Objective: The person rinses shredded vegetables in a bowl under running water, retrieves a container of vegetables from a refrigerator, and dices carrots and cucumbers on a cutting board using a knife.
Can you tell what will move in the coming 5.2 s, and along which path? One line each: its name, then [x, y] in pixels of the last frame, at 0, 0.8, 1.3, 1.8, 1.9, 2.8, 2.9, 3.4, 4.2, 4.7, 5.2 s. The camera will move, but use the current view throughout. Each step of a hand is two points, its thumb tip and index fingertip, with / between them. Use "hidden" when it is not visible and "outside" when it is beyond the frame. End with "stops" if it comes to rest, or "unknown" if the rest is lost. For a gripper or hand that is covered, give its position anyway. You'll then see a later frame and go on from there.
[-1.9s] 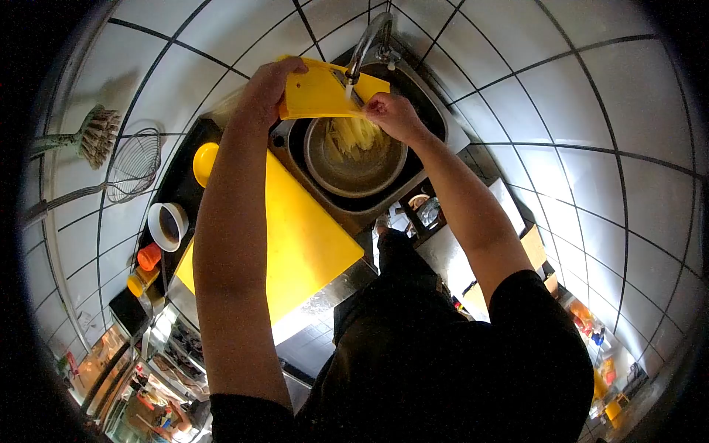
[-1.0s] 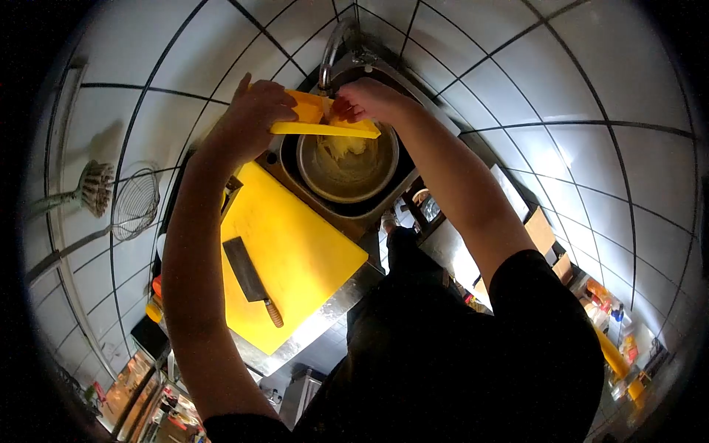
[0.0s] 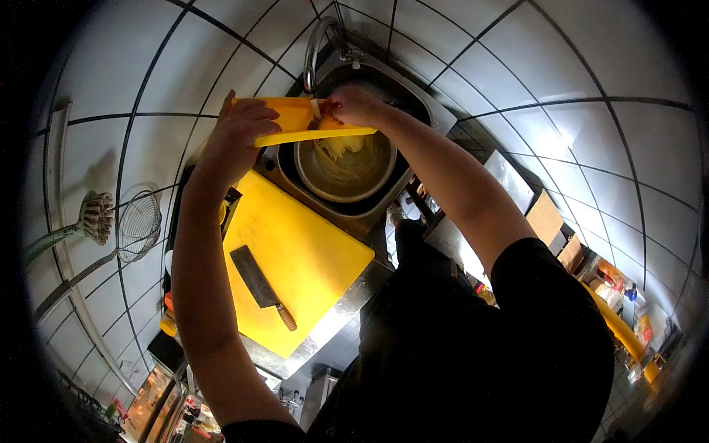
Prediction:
yellow mandoline slicer: [305, 122] [302, 125] [296, 127] [285, 208] [286, 212] [296, 236] [295, 233] [283, 163] [291, 115] [289, 113] [285, 121]
shredded pale vegetables: [340, 147] [340, 147] [340, 147] [340, 147] [340, 147] [339, 160] [338, 157] [346, 164] [342, 157] stops
left hand: [254, 141]/[273, 129] [255, 144]/[272, 130] [248, 147]/[264, 132] [252, 256]/[253, 247] [262, 276]/[257, 269] [283, 292]/[283, 281] [284, 285]/[282, 276] [256, 166]/[261, 166] [255, 102]/[250, 108] [254, 101]/[249, 106] [244, 109]/[243, 114]
right hand: [328, 115]/[327, 111] [321, 115]/[326, 108] [311, 109]/[312, 115] [326, 121]/[325, 122] [321, 127]/[322, 127] [353, 157]/[337, 150] [352, 163]/[337, 159] [367, 166]/[357, 156] [338, 119]/[334, 111] [327, 120]/[326, 113] [348, 123]/[353, 116]

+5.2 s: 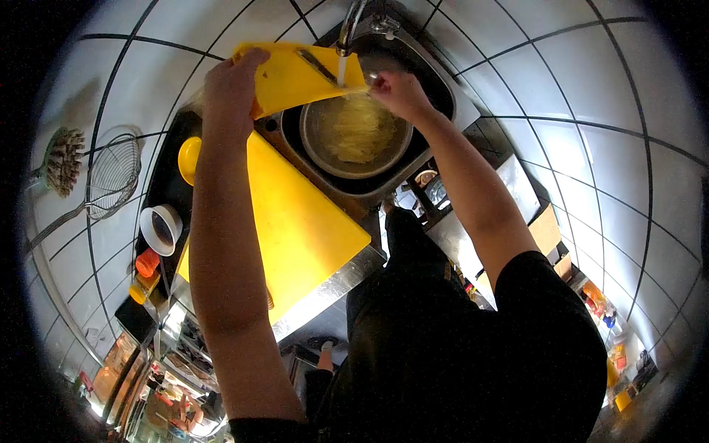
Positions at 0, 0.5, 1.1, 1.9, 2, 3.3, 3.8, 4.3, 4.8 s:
yellow mandoline slicer: [307, 74] [273, 185] [272, 259] [280, 260] [281, 260] [290, 252] stops
shredded pale vegetables: [358, 130] [353, 124] [350, 124] [345, 123] [342, 125] [347, 116] [358, 117] [344, 122] [349, 119]
left hand: [264, 51]/[260, 59] [216, 224]/[217, 215] [226, 328]/[224, 318] [231, 338]/[231, 324] [231, 337]/[230, 324] [237, 331]/[235, 317] [234, 321]/[237, 308] [238, 321]/[240, 305] [238, 328]/[240, 315]
right hand: [369, 95]/[376, 88] [369, 128]/[348, 113] [351, 143]/[345, 120] [348, 134]/[344, 119] [345, 133]/[339, 114] [369, 133]/[353, 115] [347, 129]/[331, 110] [368, 127]/[359, 110] [356, 125]/[361, 98]

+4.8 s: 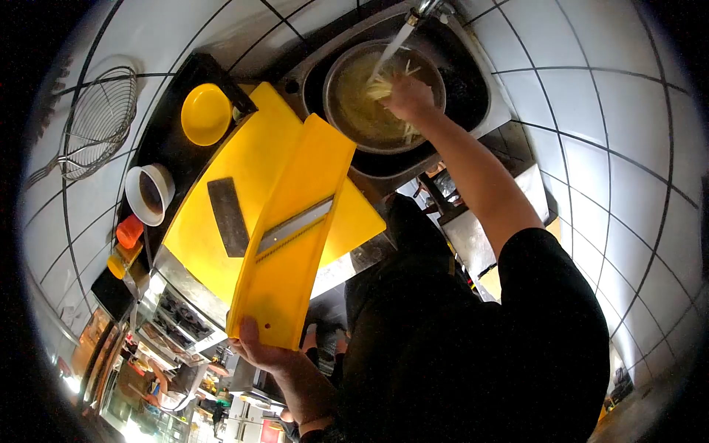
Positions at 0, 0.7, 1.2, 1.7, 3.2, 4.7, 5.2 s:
yellow mandoline slicer: [294, 229] [295, 222] [287, 226] [259, 207] [278, 198] stops
large steel bowl: [384, 97] [384, 97] [384, 97] [384, 97] [385, 98] [390, 152] [278, 326]
shredded pale vegetables: [383, 95] [382, 91] [380, 93] [376, 101] [376, 96] [389, 153] [282, 314]
left hand: [238, 320]/[238, 302] [239, 316]/[237, 299] [231, 316]/[231, 297] [251, 281]/[256, 263] [353, 155]/[357, 144] [375, 210]/[375, 199] [309, 361]/[306, 356]
right hand: [388, 103]/[396, 75] [370, 97]/[370, 89] [377, 116]/[366, 101] [387, 98]/[386, 77] [388, 113]/[385, 102] [565, 119]/[564, 109] [356, 219]/[382, 188]

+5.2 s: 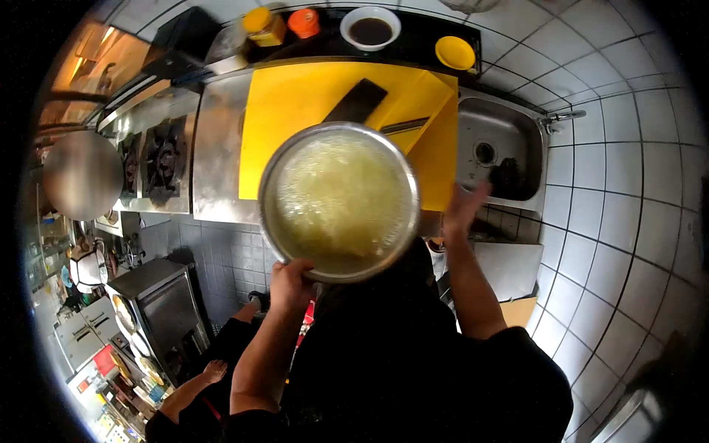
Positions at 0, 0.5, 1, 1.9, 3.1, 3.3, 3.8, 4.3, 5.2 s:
yellow mandoline slicer: [408, 124] [408, 124] [427, 184] [64, 175] [75, 280] [79, 291] [85, 305] [80, 312] [93, 356]
large steel bowl: [339, 202] [206, 304] [182, 321] [122, 327] stops
shredded pale vegetables: [339, 202] [204, 308] [182, 321] [122, 327] stops
left hand: [314, 270]/[316, 262] [223, 340]/[221, 334] [203, 347]/[203, 341] [130, 338]/[134, 337] [120, 319]/[124, 321] [121, 318]/[124, 319] [113, 322]/[119, 318] [80, 310]/[83, 312] [92, 349]/[93, 350]
right hand: [455, 182]/[480, 179] [395, 161]/[445, 157] [381, 171]/[419, 163] [70, 193]/[65, 181] [72, 277]/[74, 273] [74, 284]/[77, 280] [81, 290]/[83, 295] [80, 297]/[77, 305] [92, 352]/[93, 353]

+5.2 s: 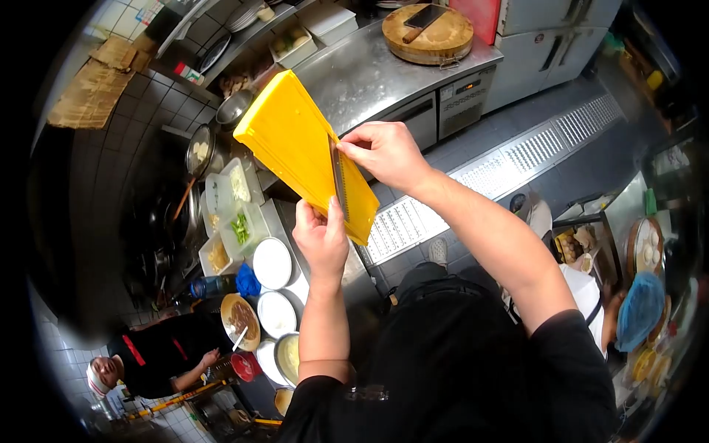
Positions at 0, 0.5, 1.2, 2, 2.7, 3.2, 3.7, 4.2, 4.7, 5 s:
yellow mandoline slicer: [312, 155] [294, 120] [295, 93] [282, 116] outside outside outside stops
steel cleaver with wooden handle: [422, 20] [422, 20] [422, 20] [422, 20] [422, 20] [422, 20] [422, 20] [416, 9] [367, 33] [308, 84]
round wooden chopping block: [428, 34] [428, 34] [428, 34] [428, 34] [428, 34] [428, 34] [428, 34] [428, 36] [428, 37] [410, 45]
left hand: [334, 200]/[328, 194] [318, 126]/[312, 130] [324, 71]/[318, 72] [291, 107]/[287, 108] outside/[379, 3] [391, 25]/[396, 30] [409, 24]/[403, 26] [412, 33]/[412, 25] [381, 62]/[375, 51] [334, 104]/[322, 99]
right hand: [344, 147]/[343, 140] [318, 86]/[320, 86] [355, 61]/[355, 61] [349, 77]/[346, 62] outside outside outside [469, 29]/[478, 32] [461, 31]/[464, 35] [437, 49]/[444, 55]

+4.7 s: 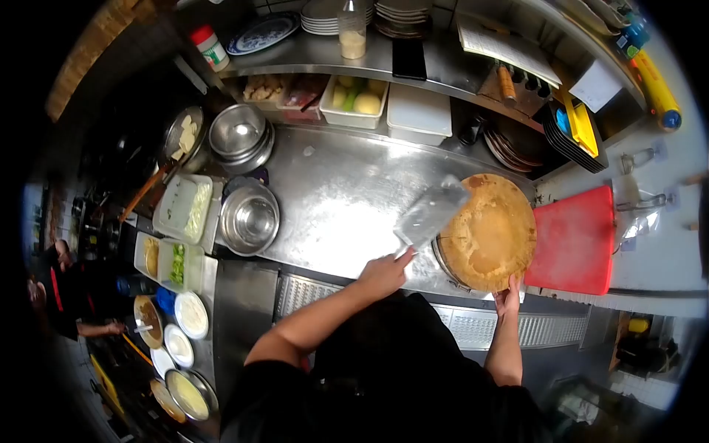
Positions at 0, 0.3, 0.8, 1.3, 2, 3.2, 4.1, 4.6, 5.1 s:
steel cleaver with wooden handle: [428, 216] [320, 195] [330, 208] [330, 208] [330, 208] hidden hidden hidden hidden
round wooden chopping block: [485, 233] [461, 230] [451, 224] [451, 225] [451, 225] [451, 225] hidden hidden hidden
stack of small white dishes: [403, 17] [403, 17] [403, 17] [408, 7] [428, 16] [440, 272] hidden hidden hidden
left hand: [402, 272]/[412, 248] [327, 246]/[321, 226] [386, 142]/[381, 115] [419, 12]/[414, 7] [418, 20]/[415, 22] [470, 324]/[487, 320] [579, 325]/[579, 321] [591, 303]/[592, 300] [587, 303]/[585, 299]
right hand: [513, 275]/[514, 269] [471, 284]/[474, 281] [468, 291]/[494, 281] [451, 388]/[445, 389] [432, 393]/[427, 395] [451, 406]/[452, 406] [437, 410]/[430, 411] [505, 415]/[498, 417] [533, 419]/[528, 421]

